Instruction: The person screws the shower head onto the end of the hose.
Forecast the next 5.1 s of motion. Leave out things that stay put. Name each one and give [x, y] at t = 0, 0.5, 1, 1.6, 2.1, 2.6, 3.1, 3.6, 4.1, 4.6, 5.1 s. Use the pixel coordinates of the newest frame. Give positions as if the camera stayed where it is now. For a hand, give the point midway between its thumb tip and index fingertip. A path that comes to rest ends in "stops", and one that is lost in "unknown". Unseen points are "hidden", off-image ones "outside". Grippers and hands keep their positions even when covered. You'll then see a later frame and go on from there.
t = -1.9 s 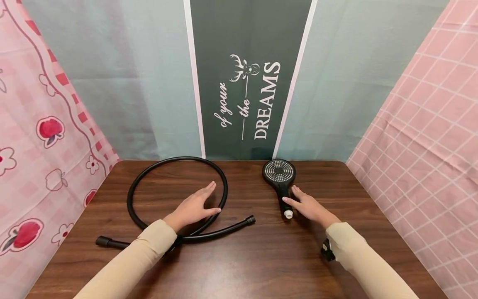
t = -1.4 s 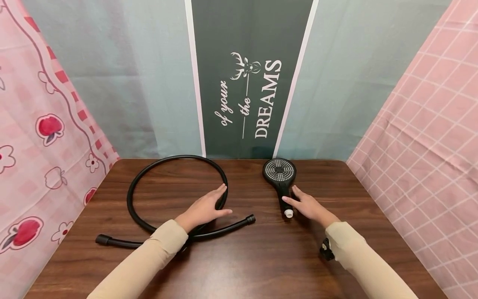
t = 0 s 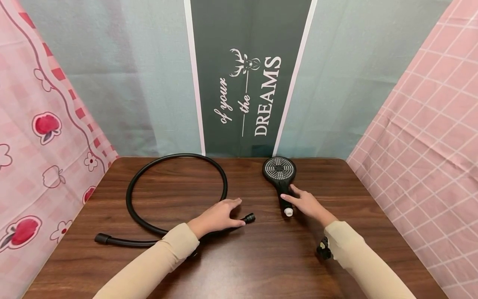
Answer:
left hand: [248, 213] [251, 217] [252, 218] [251, 220] [253, 223] stops
right hand: [293, 190] [293, 191] [290, 192] [290, 194] [290, 195] [289, 197] [287, 197] [285, 196] [286, 196] [285, 195] [282, 195]

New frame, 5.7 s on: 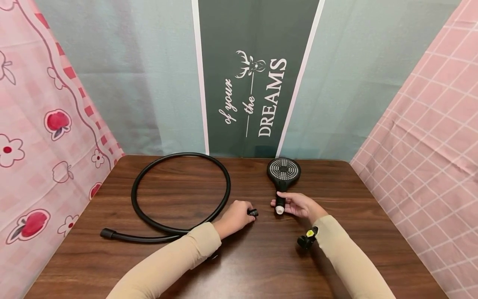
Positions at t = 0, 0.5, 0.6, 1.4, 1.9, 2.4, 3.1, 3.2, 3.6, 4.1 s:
black handheld shower head: [282, 183] [284, 181] [284, 179] [296, 144] [305, 143] [313, 140] [313, 144] [312, 143] [307, 144] [304, 145]
left hand: [259, 219] [262, 211] [263, 208] [260, 183] [258, 179] [257, 181] [259, 184] stops
right hand: [282, 196] [280, 195] [279, 194] [278, 167] [283, 163] [287, 159] [285, 160] [284, 160] [281, 161] [278, 162]

